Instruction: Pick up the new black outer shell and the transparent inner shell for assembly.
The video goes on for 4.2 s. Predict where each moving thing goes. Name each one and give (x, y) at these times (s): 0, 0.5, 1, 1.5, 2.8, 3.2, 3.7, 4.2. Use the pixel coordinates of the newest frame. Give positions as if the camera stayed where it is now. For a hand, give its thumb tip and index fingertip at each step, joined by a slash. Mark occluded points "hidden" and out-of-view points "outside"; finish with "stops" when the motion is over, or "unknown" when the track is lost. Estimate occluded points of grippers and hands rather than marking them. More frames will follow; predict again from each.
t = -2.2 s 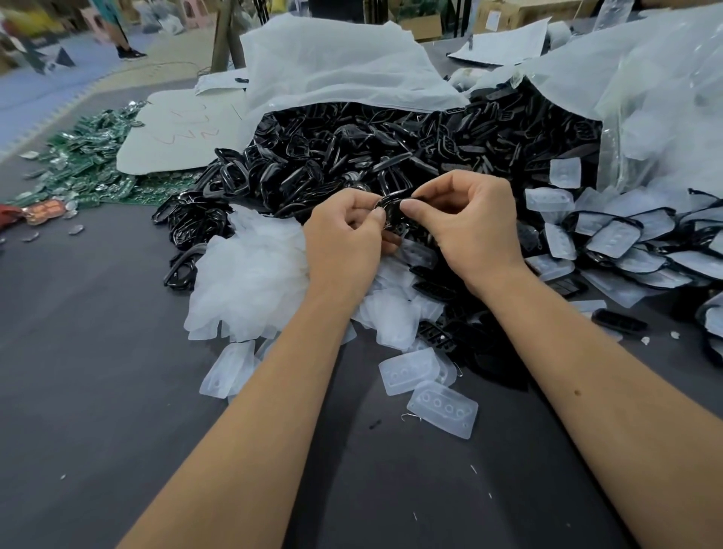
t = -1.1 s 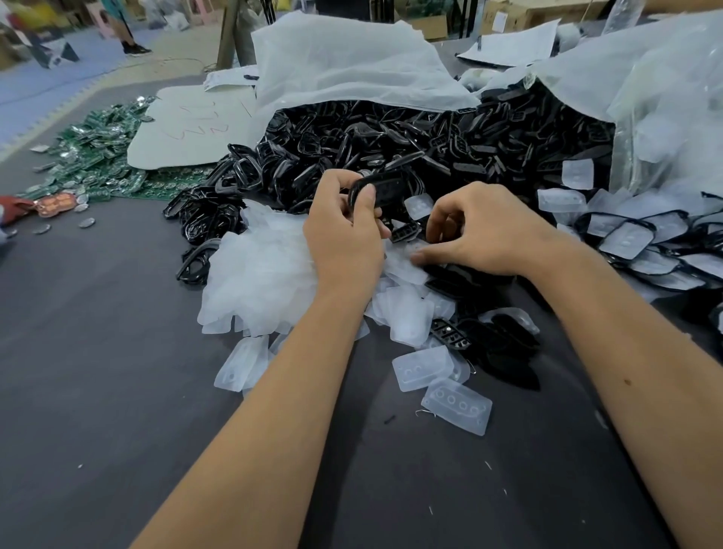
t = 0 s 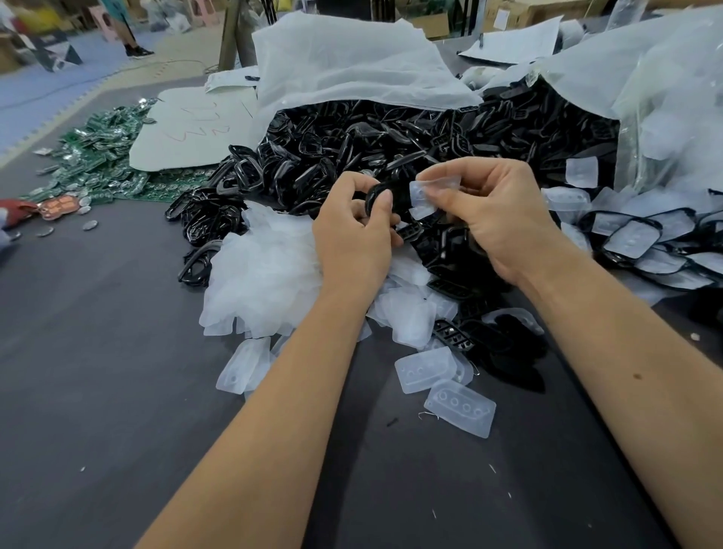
black key fob shell: (384, 199) (394, 201) (411, 204) (418, 202) (415, 200) (412, 202) stops
translucent inner shell: (434, 189) (404, 203) (418, 199) (421, 198) (416, 199) (414, 202) stops
left hand: (381, 195)/(381, 195) (397, 194)/(394, 196) (377, 196)/(398, 192) (386, 196)/(405, 196) (389, 192)/(398, 205) (395, 201)/(404, 201) (388, 207)/(400, 202) (394, 198)/(403, 200)
right hand: (423, 192)/(422, 179) (403, 190)/(416, 188) (417, 186)/(446, 197) (423, 182)/(449, 187) (430, 188)/(442, 185) (424, 195)/(426, 183) (417, 197)/(419, 189) (420, 196)/(423, 193)

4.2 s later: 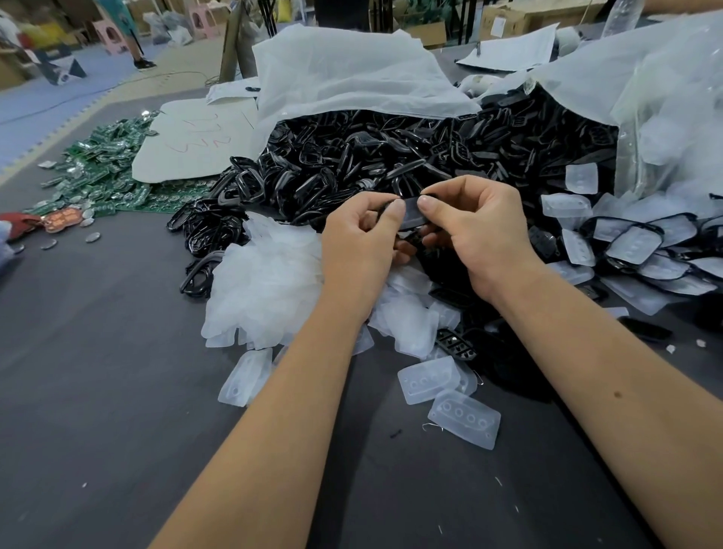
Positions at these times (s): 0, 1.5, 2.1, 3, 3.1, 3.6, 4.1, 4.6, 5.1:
black key fob shell: (409, 214) (409, 217) (402, 219) (400, 200) (399, 200) (407, 194) (402, 197) (421, 198) (408, 198)
translucent inner shell: (410, 214) (410, 217) (402, 216) (404, 201) (404, 200) (405, 191) (402, 196) (421, 198) (408, 198)
left hand: (394, 207)/(403, 209) (382, 213)/(406, 208) (367, 219)/(389, 219) (386, 194)/(400, 201) (387, 195)/(398, 198) (369, 181)/(400, 206) (399, 208)/(393, 197) (395, 206)/(376, 211) (375, 196)/(375, 197)
right hand: (421, 205)/(423, 202) (425, 208)/(424, 213) (414, 225)/(412, 213) (421, 212)/(415, 186) (420, 215)/(413, 190) (429, 198)/(422, 193) (437, 182)/(431, 166) (432, 187)/(431, 195) (419, 189)/(414, 201)

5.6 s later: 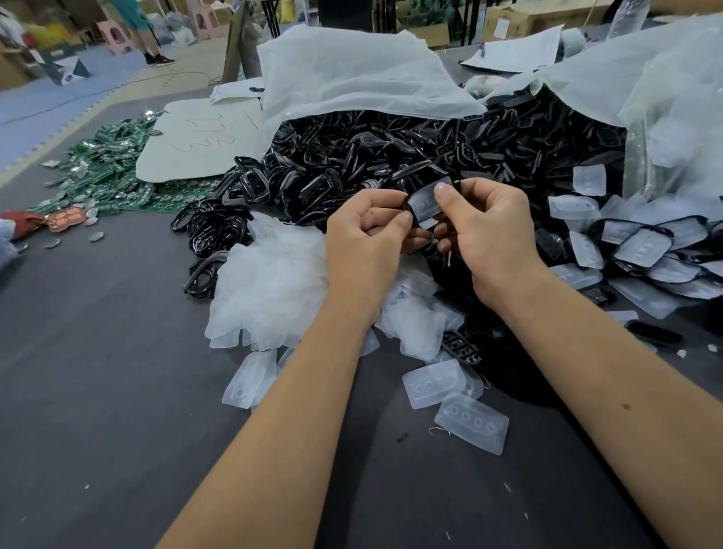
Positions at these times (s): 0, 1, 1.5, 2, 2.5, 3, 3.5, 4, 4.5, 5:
black key fob shell: (428, 200) (428, 200) (421, 202) (420, 211) (416, 215) (415, 217) (416, 216) (412, 217) (413, 216) (417, 210)
translucent inner shell: (428, 200) (428, 199) (421, 202) (420, 211) (416, 215) (415, 218) (419, 218) (413, 217) (413, 216) (417, 210)
left hand: (402, 220)/(406, 203) (405, 207)/(394, 199) (402, 213)/(398, 206) (400, 215)/(398, 219) (405, 220)/(408, 208) (393, 216)/(405, 209) (404, 214)/(404, 211) (400, 214)/(403, 212) (391, 219)/(404, 207) (392, 208)/(389, 210)
right hand: (438, 186)/(435, 203) (427, 211)/(418, 205) (423, 212)/(418, 205) (428, 203)/(422, 205) (437, 211)/(420, 213) (430, 209)/(419, 211) (437, 210)/(415, 212) (428, 210)/(410, 206) (429, 214)/(410, 204) (433, 209)/(421, 197)

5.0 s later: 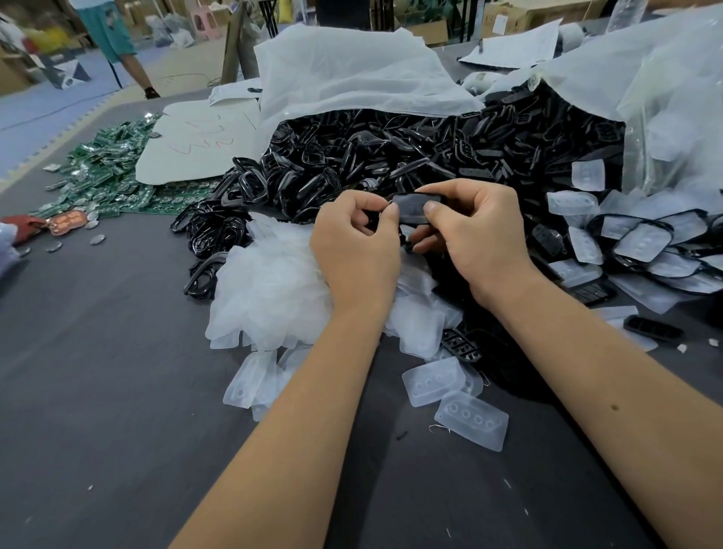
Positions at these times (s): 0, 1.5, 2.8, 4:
left hand: (390, 206)/(387, 208) (394, 202)/(404, 195) (386, 206)/(395, 202) (390, 189)/(406, 201)
right hand: (431, 207)/(419, 195) (425, 207)/(408, 199) (414, 217)/(428, 180) (431, 204)/(420, 182)

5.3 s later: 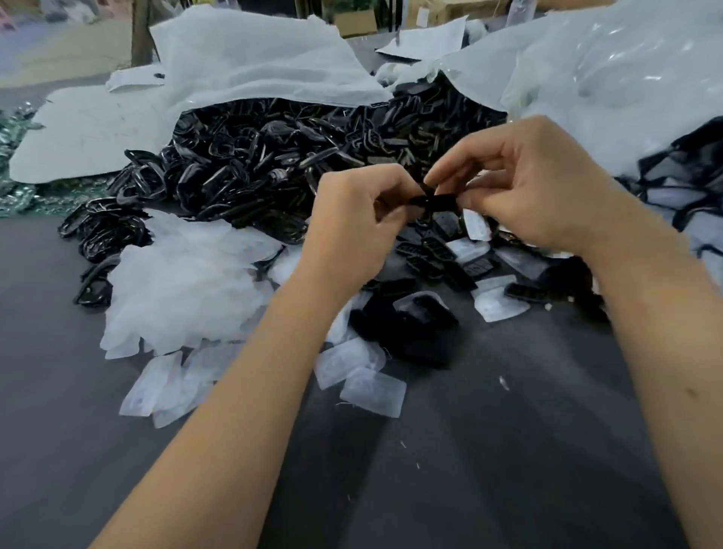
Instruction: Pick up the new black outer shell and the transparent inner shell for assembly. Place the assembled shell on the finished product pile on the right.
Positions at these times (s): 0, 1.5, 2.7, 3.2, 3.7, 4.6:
black key fob shell: (436, 203) (539, 215) stops
black key fob shell: hidden (283, 221) (272, 207) (287, 206) (288, 204) (306, 216)
black button insert: hidden (356, 188) (339, 177) (330, 185) (337, 187) (311, 213)
left hand: (405, 213)/(414, 206) (299, 199)/(307, 188) (262, 220)/(271, 194) (263, 203)/(267, 199) (265, 208)/(270, 188) (284, 218)/(299, 208)
right hand: (468, 203)/(430, 184) (354, 202)/(355, 189) (346, 180)/(326, 184) (336, 183)/(323, 185) (337, 204)/(339, 191) (325, 207)/(312, 202)

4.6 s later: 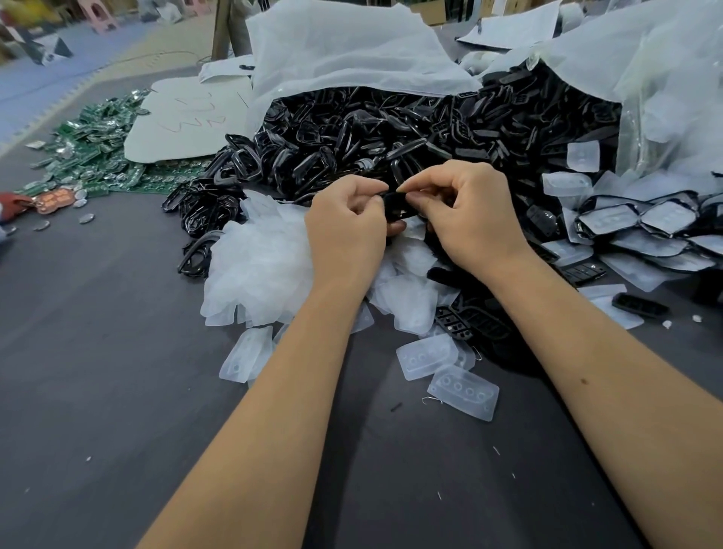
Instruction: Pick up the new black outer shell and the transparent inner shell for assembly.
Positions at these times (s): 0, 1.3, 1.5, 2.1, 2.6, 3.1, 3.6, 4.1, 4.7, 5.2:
black key fob shell: (393, 206) (404, 193) (403, 195) (373, 176) (380, 186) (366, 195) (374, 195) (384, 197) (403, 196) (404, 198)
black button insert: (399, 203) (409, 188) (407, 190) (376, 176) (381, 184) (370, 192) (375, 194) hidden hidden hidden
translucent inner shell: hidden hidden hidden (413, 209) (459, 183) (427, 179) (409, 180) (402, 194) stops
left hand: (370, 207)/(387, 197) (399, 200)/(396, 188) (399, 203)/(393, 194) (362, 184)/(362, 178) (378, 190)/(374, 186) (377, 194)/(376, 184) (381, 199)/(377, 184) (397, 192)/(382, 182) (368, 189)/(392, 172) (374, 187)/(397, 171)
right hand: (413, 197)/(402, 192) (413, 196)/(418, 189) (411, 197)/(420, 188) (417, 203)/(429, 212) (448, 151)/(452, 173) (423, 183)/(424, 166) (415, 177)/(417, 176) (404, 184)/(419, 188) (406, 187)/(428, 188) (411, 188)/(433, 191)

